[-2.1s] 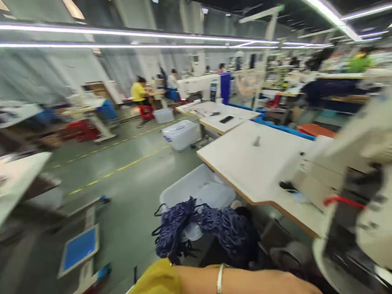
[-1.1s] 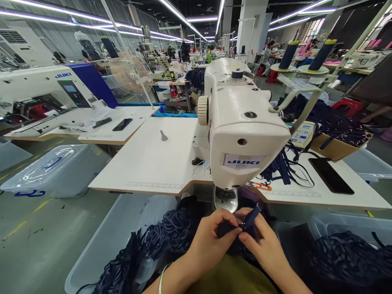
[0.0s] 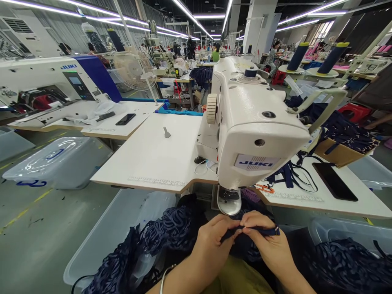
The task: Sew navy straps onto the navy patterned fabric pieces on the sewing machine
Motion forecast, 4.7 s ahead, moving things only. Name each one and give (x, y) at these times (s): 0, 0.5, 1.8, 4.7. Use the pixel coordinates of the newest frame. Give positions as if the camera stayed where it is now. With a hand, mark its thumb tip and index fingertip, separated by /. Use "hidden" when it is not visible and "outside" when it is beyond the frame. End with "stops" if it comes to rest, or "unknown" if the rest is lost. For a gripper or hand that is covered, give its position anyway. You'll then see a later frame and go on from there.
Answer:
navy patterned fabric piece: (245, 249) (245, 249) (245, 225) (242, 230)
left hand: (237, 231)/(242, 227) (237, 233)/(240, 231) (232, 214)/(238, 204) (210, 237)/(218, 218)
right hand: (245, 227)/(246, 230) (244, 228)/(244, 231) (239, 184)/(236, 184) (262, 226)/(267, 243)

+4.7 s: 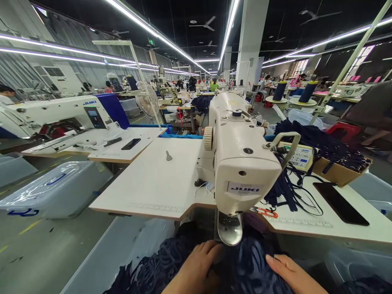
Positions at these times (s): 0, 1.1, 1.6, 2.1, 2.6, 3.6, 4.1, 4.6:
navy patterned fabric piece: (246, 263) outside (252, 253) (245, 261) (247, 263) (248, 264) (247, 264) (253, 268)
left hand: (213, 275)/(221, 250) (236, 275)/(238, 265) (249, 288)/(242, 273) (229, 242)/(239, 233) (226, 234)/(235, 225) (225, 233)/(233, 221) (224, 232)/(231, 219) (240, 246)/(235, 222)
right hand: (268, 258)/(277, 281) (246, 246)/(242, 238) (242, 285)/(234, 291) (242, 230)/(232, 225) (240, 215)/(241, 216) (240, 213)/(245, 218) (238, 212)/(240, 220) (240, 211)/(241, 213)

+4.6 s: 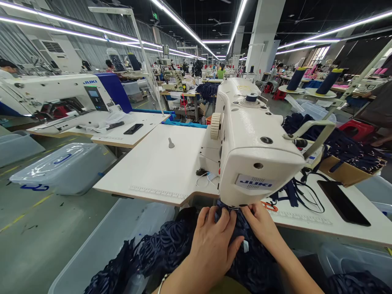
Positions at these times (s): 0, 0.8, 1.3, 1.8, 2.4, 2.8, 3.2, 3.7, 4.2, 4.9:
navy patterned fabric piece: (251, 257) (249, 252) (248, 251) (249, 241) (264, 249) (260, 258) (258, 262) (252, 261) (242, 257) (243, 255)
navy strap with metal slider: hidden hidden hidden hidden hidden (294, 188) (296, 194) (263, 202) (252, 205) (253, 203)
left hand: (240, 236)/(236, 213) (234, 237)/(236, 216) (235, 236)/(237, 216) (224, 231)/(234, 214) (272, 286)/(262, 229) (244, 232)/(241, 230) (230, 224)/(238, 216) (239, 232)/(245, 227) (229, 232)/(240, 228) (229, 230)/(240, 225)
right hand: (242, 202)/(242, 204) (241, 205)/(240, 204) (240, 205)/(241, 207) (254, 205)/(252, 208) (272, 232)/(261, 230) (293, 195)/(289, 198) (295, 191)/(295, 196) (267, 205)/(260, 205) (239, 212)/(237, 202) (242, 209)/(239, 207)

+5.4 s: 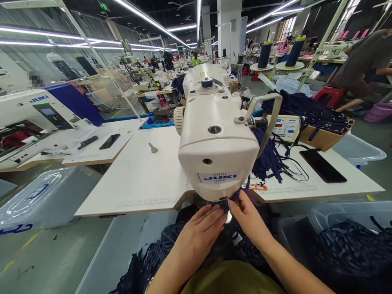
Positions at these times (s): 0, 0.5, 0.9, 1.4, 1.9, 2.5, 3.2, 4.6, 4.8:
navy patterned fabric piece: (236, 245) (239, 240) (240, 238) (241, 238) (240, 236) (241, 241) (242, 240) (239, 261) (227, 247)
left hand: (220, 226)/(230, 218) (226, 225)/(227, 212) (226, 220)/(226, 207) (226, 218)/(226, 205) (229, 222)/(222, 206) (230, 226)/(227, 209) (230, 222)/(227, 206) (234, 248)/(228, 260) (210, 223)/(210, 223)
right hand: (229, 200)/(227, 198) (224, 191)/(222, 188) (223, 190)/(215, 183) (223, 188)/(214, 184) (222, 187)/(216, 184) (225, 191)/(216, 189) (224, 188)/(216, 183) (236, 232)/(229, 233) (223, 211)/(220, 209)

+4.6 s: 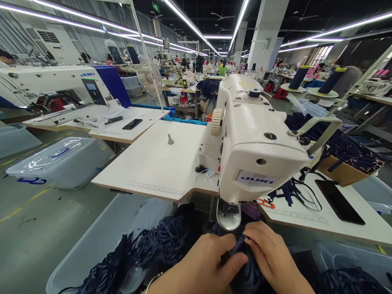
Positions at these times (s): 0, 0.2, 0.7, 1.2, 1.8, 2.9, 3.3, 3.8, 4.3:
navy patterned fabric piece: (245, 265) (232, 250) (242, 248) (244, 246) (252, 234) (239, 248) stops
left hand: (241, 252)/(233, 262) (219, 222)/(218, 222) (231, 228)/(237, 215) (235, 223)/(238, 210) (245, 234)/(236, 211) (224, 229)/(234, 218) (222, 225)/(233, 214) stops
right hand: (246, 238)/(238, 236) (233, 215)/(230, 212) (242, 207)/(243, 209) (240, 204)/(241, 205) (266, 219)/(272, 225) (244, 212)/(240, 205) (241, 206)/(239, 213) stops

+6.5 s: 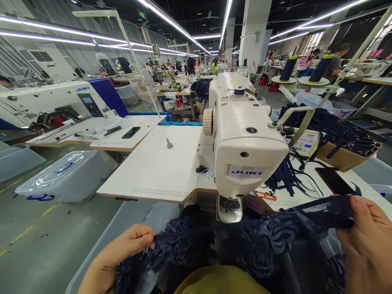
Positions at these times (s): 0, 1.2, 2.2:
navy patterned fabric piece: (248, 237) (231, 249) (244, 251)
left hand: (154, 237)/(151, 253) (224, 223)/(226, 231) (236, 235)/(237, 223)
right hand: (348, 197)/(347, 200) (238, 229)/(230, 222) (250, 219)/(243, 218)

